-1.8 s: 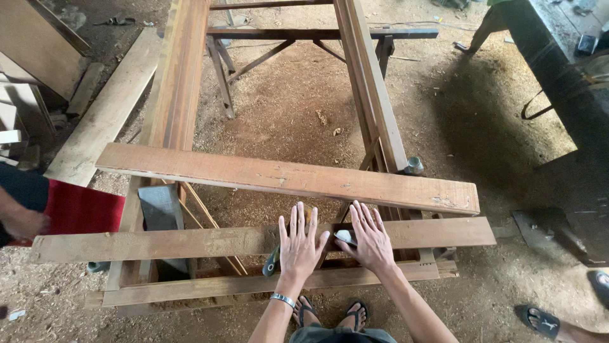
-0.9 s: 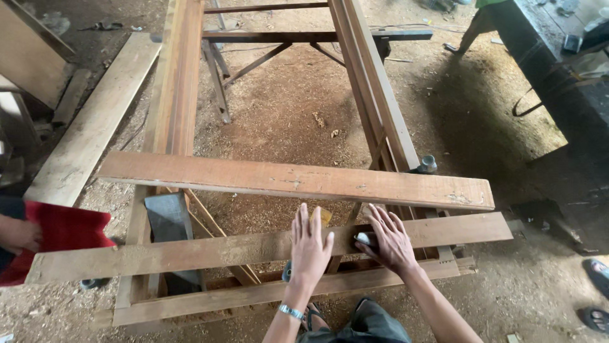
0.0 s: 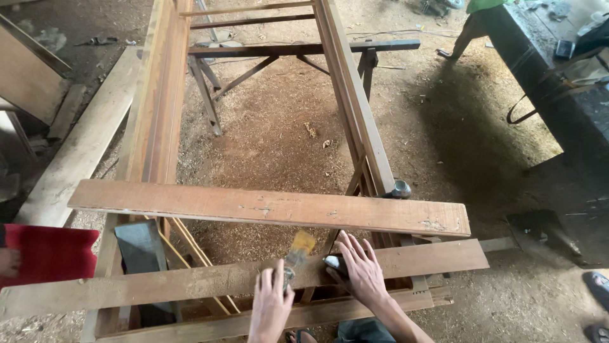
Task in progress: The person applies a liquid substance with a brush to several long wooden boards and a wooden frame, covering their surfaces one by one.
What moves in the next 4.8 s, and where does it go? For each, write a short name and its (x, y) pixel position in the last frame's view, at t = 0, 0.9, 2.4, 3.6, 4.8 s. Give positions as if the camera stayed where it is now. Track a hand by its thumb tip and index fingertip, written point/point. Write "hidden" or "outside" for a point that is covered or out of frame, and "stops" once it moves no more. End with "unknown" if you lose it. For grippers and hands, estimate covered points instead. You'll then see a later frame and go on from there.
putty knife with yellow-stained blade: (293, 260) (337, 246) (407, 215) (355, 218) (490, 222)
long brown board with slotted end: (247, 277) (247, 277) (247, 277) (247, 277) (232, 248)
wide reddish board with scuff marks: (269, 207) (269, 207) (283, 194) (272, 203) (254, 185)
small pale plastic glue bag: (334, 262) (376, 281) hidden hidden (461, 275)
left hand: (287, 286)/(281, 259) (341, 267)/(344, 264) (286, 218)/(270, 178) (261, 186)/(250, 203) (246, 248)/(265, 226)
right hand: (330, 267)/(341, 240) (365, 274)/(368, 289) (402, 248)/(411, 224) (362, 250)/(373, 226) (469, 236)/(483, 239)

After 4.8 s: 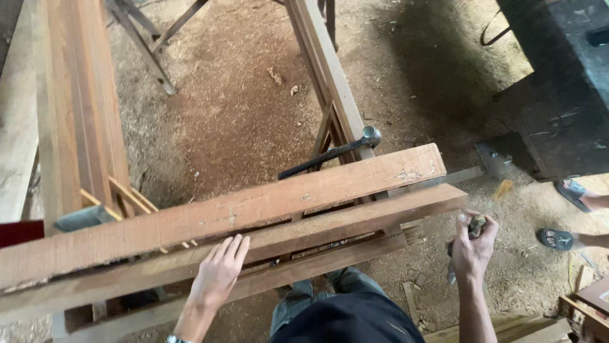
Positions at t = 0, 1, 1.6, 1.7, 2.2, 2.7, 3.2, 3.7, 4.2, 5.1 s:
putty knife with yellow-stained blade: (485, 213) (376, 206) (393, 222) (383, 227) (357, 248) (363, 226) (410, 213) (427, 228) (436, 222) (424, 207)
long brown board with slotted end: (214, 257) (228, 269) (238, 279) (237, 276) (240, 272) (227, 277) (219, 282) (193, 301) (215, 290) (238, 282)
small pale plastic glue bag: (453, 259) hidden hidden hidden (414, 283) (422, 266) (465, 265) (506, 246) (552, 225) (510, 177)
left hand: (228, 263)/(245, 237) (273, 267)/(250, 243) (270, 244)/(253, 266) (271, 245)/(254, 265) (275, 288)/(270, 242) (275, 270)/(272, 243) (276, 273)/(262, 249) (237, 298)/(225, 269) (370, 246)/(352, 221) (381, 236)/(360, 218)
right hand: (460, 216)/(473, 217) (366, 229)/(378, 207) (389, 237)/(399, 220) (378, 242)/(390, 225) (360, 273)/(367, 239) (361, 239)/(376, 219) (407, 236)/(417, 218) (435, 251)/(441, 228) (457, 238)/(439, 217) (456, 196)/(426, 197)

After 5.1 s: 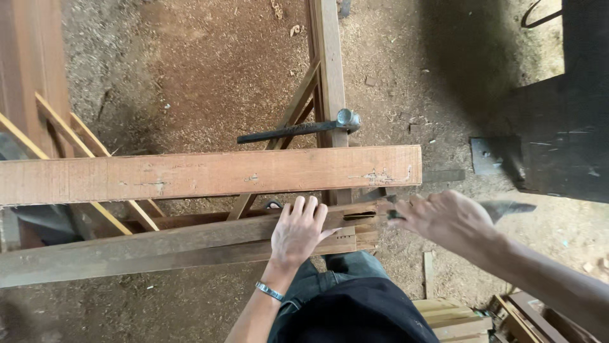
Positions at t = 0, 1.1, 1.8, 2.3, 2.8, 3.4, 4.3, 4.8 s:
putty knife with yellow-stained blade: (393, 213) (383, 225) (377, 217) (400, 216) (398, 214) (413, 218) (407, 230) (374, 219)
small pale plastic glue bag: (495, 210) (489, 248) (460, 177) (510, 211) (502, 222) (537, 261) (480, 242) (450, 233)
left hand: (336, 235)/(319, 211) (339, 234)/(319, 211) (345, 232)/(324, 212) (344, 233)/(323, 211) (342, 233)/(322, 209) (345, 233)/(322, 210) (332, 235)/(317, 210) (324, 237)/(302, 216)
right hand: (430, 212)/(398, 203) (426, 231)/(395, 210) (410, 207)/(428, 215) (436, 207)/(406, 201) (414, 230)/(418, 213) (429, 233)/(433, 228) (414, 249)/(422, 250) (406, 223)/(412, 217)

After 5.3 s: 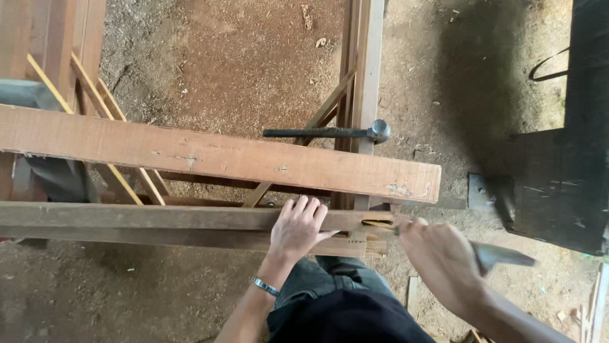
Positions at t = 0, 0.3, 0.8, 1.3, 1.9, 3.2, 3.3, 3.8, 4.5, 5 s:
putty knife with yellow-stained blade: (395, 229) (411, 231) (405, 231) (401, 233) (391, 223) (378, 225) (378, 225) (378, 225) (386, 216) (389, 221)
long brown board with slotted end: (176, 218) (178, 219) (192, 224) (186, 223) (185, 224) stops
small pale plastic glue bag: (491, 255) (511, 252) (509, 243) (518, 253) (414, 238) (373, 154) (371, 157) (374, 156) stops
left hand: (334, 237)/(319, 213) (336, 236)/(320, 212) (334, 234)/(318, 213) (333, 234)/(318, 213) (331, 238)/(316, 214) (355, 158)/(350, 155) (357, 155)/(348, 159) (361, 149)/(350, 147) (352, 139)/(344, 139) (354, 241)/(336, 208)
right hand: (431, 241)/(421, 226) (463, 241)/(418, 232) (423, 243)/(428, 225) (412, 252)/(396, 216) (391, 233)/(393, 218) (386, 169)/(386, 152) (383, 163)/(383, 156) (401, 160)/(400, 150) (402, 226)/(402, 208) (398, 212)/(387, 214)

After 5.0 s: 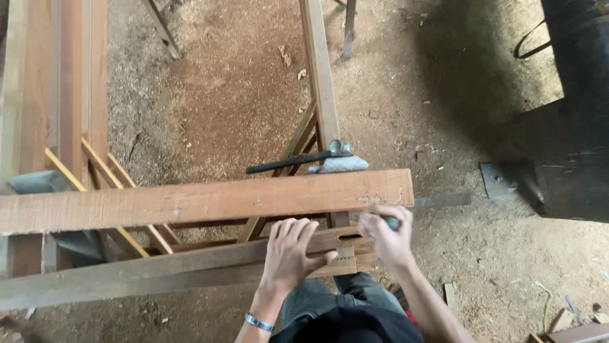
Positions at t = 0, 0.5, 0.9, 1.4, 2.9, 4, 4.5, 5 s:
putty knife with yellow-stained blade: (379, 226) (372, 225) (390, 226) (366, 247) (394, 266) (362, 247) (350, 252) (359, 239)
left hand: (336, 254)/(313, 225) (321, 248)/(303, 234) (325, 251)/(302, 234) (325, 251)/(304, 233) (317, 266)/(286, 228) (312, 270)/(284, 229) (244, 283)/(222, 236) (245, 281)/(220, 240)
right hand: (371, 216)/(363, 221) (360, 219)/(355, 227) (376, 222)/(366, 232) (350, 245)/(355, 249) (394, 289)/(402, 258) (377, 259)/(375, 239) (358, 262)/(363, 249) (370, 253)/(371, 238)

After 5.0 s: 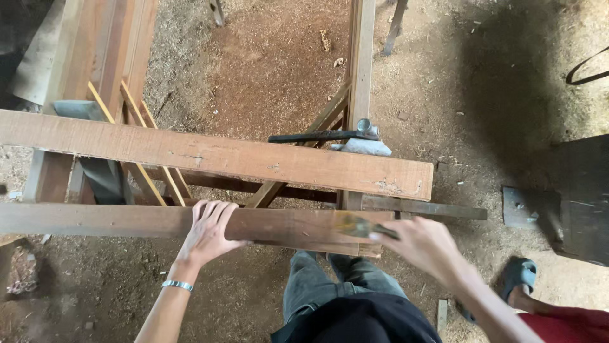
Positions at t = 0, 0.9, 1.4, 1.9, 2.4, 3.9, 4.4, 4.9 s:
putty knife with yellow-stained blade: (366, 228) (349, 223) (388, 223) (392, 212) (384, 220) (374, 230) (377, 239) (370, 234)
long brown board with slotted end: (186, 222) (176, 224) (150, 219) (153, 219) (163, 223) (168, 219) (171, 224) (168, 225)
left hand: (251, 244)/(234, 201) (266, 251)/(242, 206) (265, 251)/(244, 209) (270, 249)/(250, 209) (270, 249)/(246, 207) (271, 253)/(250, 213) (267, 260)/(249, 215) (269, 252)/(246, 211)
right hand: (377, 239)/(380, 226) (359, 228)/(373, 217) (392, 228)/(407, 230) (400, 222)/(412, 225) (388, 221)/(401, 226) (381, 239)/(387, 239) (397, 251)/(398, 240) (385, 244)/(369, 227)

